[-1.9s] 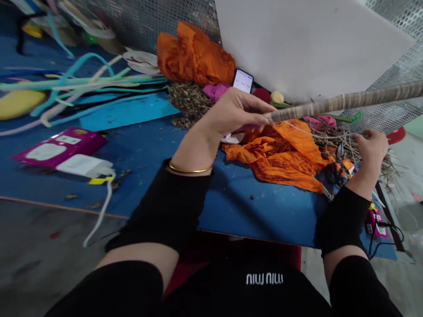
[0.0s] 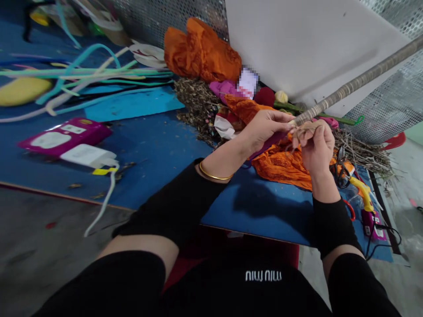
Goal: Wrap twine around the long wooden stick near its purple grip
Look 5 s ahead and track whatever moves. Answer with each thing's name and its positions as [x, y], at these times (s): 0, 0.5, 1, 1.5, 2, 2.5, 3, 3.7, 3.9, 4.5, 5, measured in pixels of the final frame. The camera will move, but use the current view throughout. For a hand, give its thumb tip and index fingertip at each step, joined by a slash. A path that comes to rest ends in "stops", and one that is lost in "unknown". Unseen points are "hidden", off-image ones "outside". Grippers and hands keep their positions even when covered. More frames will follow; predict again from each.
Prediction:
long twine-wrapped stick with purple grip: [334, 98] [331, 111] [341, 132] [339, 137] [335, 137] [294, 117] [312, 110] [336, 94] [332, 103] [335, 106] [343, 113]
thin strand of twine: [295, 138] [297, 138] [302, 144] [300, 132] [302, 126] [317, 114] [318, 126] [302, 128] [303, 131] [306, 132] [303, 139]
left hand: [297, 128]/[297, 126] [292, 137]/[293, 135] [288, 141]/[289, 142] [288, 139]/[290, 135] [288, 138]/[293, 137] [261, 116]/[268, 110] [261, 117]/[264, 110] [292, 124]/[292, 121] [295, 129]/[297, 122] [290, 130]/[294, 114] [298, 129]/[300, 131]
right hand: [322, 125]/[304, 136] [302, 126]/[293, 144] [310, 123]/[299, 135] [305, 123]/[301, 135] [305, 123]/[301, 136] [381, 122]/[376, 130] [366, 138]/[368, 139] [317, 126]/[304, 136] [320, 122]/[306, 133] [325, 117]/[309, 121] [320, 118]/[311, 117]

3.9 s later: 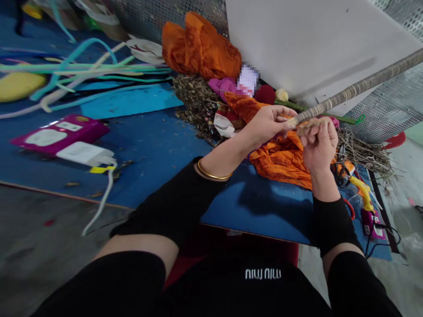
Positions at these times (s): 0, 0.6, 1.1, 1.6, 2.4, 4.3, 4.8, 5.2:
long twine-wrapped stick with purple grip: [334, 101] [337, 104] [344, 112] [339, 98] [323, 129] [294, 118] [302, 125] [336, 98]
thin strand of twine: [304, 130] [307, 131] [304, 138] [308, 133] [304, 148] [319, 116] [316, 136] [292, 131]
left hand: [296, 128]/[297, 120] [290, 128]/[294, 112] [299, 128]/[301, 130] [301, 126]/[299, 125] [289, 136]/[291, 135] [260, 112]/[262, 106] [258, 118]/[257, 115] [292, 119]/[293, 116]
right hand: [321, 120]/[306, 132] [326, 116]/[310, 120] [322, 117]/[312, 116] [332, 120]/[314, 122] [329, 123]/[314, 128] [385, 122]/[379, 131] [374, 129]/[373, 143] [297, 126]/[294, 119]

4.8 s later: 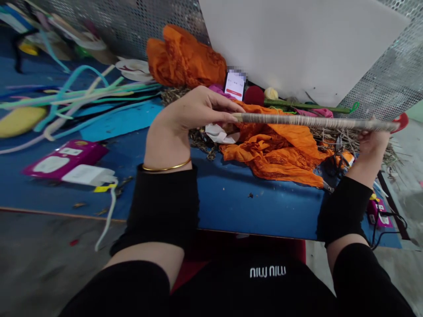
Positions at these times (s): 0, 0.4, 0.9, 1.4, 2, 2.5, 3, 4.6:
long twine-wrapped stick with purple grip: [291, 120] [321, 88] [317, 91] [318, 96] [318, 110] [326, 124] [328, 128] [312, 52]
thin strand of twine: [311, 129] [280, 127] [290, 123] [288, 127] [294, 137] [294, 138] [293, 120] [306, 123]
left hand: [244, 119]/[245, 116] [278, 115]/[281, 113] [285, 124]/[283, 125] [280, 126]/[280, 122] [278, 131]/[278, 130] [281, 136]/[282, 133] [280, 135]/[288, 126] [247, 104]/[249, 97]
right hand: [369, 114]/[370, 129] [284, 122]/[282, 116] [308, 111]/[297, 128] [296, 115]/[290, 133] [296, 117]/[287, 128] [292, 113]/[288, 127] [292, 112]/[292, 126] [347, 123]/[347, 126]

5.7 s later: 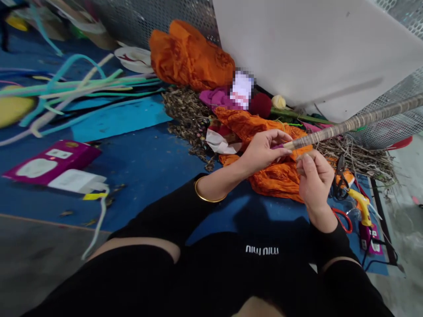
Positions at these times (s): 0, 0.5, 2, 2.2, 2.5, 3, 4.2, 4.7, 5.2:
long twine-wrapped stick with purple grip: [334, 131] [328, 139] [336, 155] [314, 144] [299, 144] [285, 139] outside outside outside
thin strand of twine: [297, 157] [289, 160] [299, 145] [310, 139] [320, 151] [326, 143] [320, 116] [293, 145] [257, 185]
left hand: [294, 154]/[290, 143] [287, 155]/[287, 151] [281, 157]/[285, 152] [274, 148]/[277, 142] [258, 142]/[263, 138] [243, 132]/[241, 129] [172, 59]/[178, 51] [207, 69]/[199, 64] [223, 79]/[212, 74]
right hand: [305, 157]/[297, 170] [290, 169]/[286, 178] [306, 144]/[303, 154] [343, 139]/[336, 149] [382, 148]/[383, 157] [385, 152]/[386, 161] outside/[402, 145] unknown

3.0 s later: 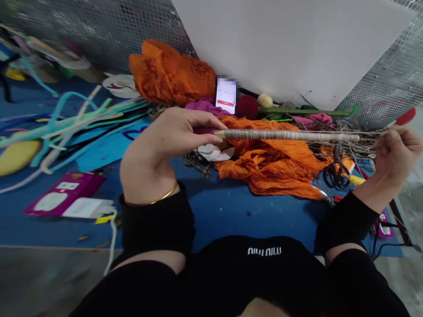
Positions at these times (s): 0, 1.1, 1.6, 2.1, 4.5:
long twine-wrapped stick with purple grip: [271, 135] [103, 9] outside outside [241, 6]
thin strand of twine: [317, 132] [304, 105] [280, 140] [249, 185] [293, 122]
left hand: [224, 135]/[225, 133] [139, 76]/[139, 67] [173, 78]/[163, 75] [186, 86]/[176, 83] [239, 107]/[233, 104]
right hand: [379, 130]/[381, 139] outside/[393, 120] unknown

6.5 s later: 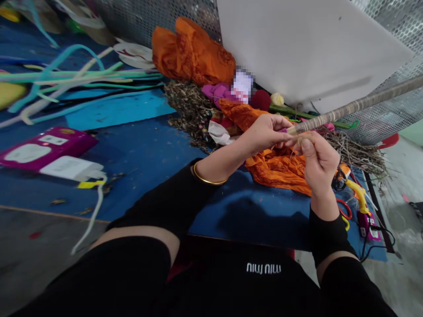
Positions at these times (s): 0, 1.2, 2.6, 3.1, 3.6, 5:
long twine-wrapped stick with purple grip: [334, 115] [342, 141] [282, 132] [335, 114] [335, 101] hidden
thin strand of twine: [296, 144] [298, 141] [311, 127] [298, 151] [301, 132] [303, 148]
left hand: [300, 141]/[294, 134] [290, 149]/[298, 137] [236, 113]/[234, 112] [287, 134]/[290, 125] [293, 129]/[291, 124] unknown
right hand: [304, 140]/[294, 153] [310, 128]/[303, 142] [377, 131]/[370, 143] [316, 126]/[315, 122] [317, 134]/[298, 143] [303, 126]/[299, 136]

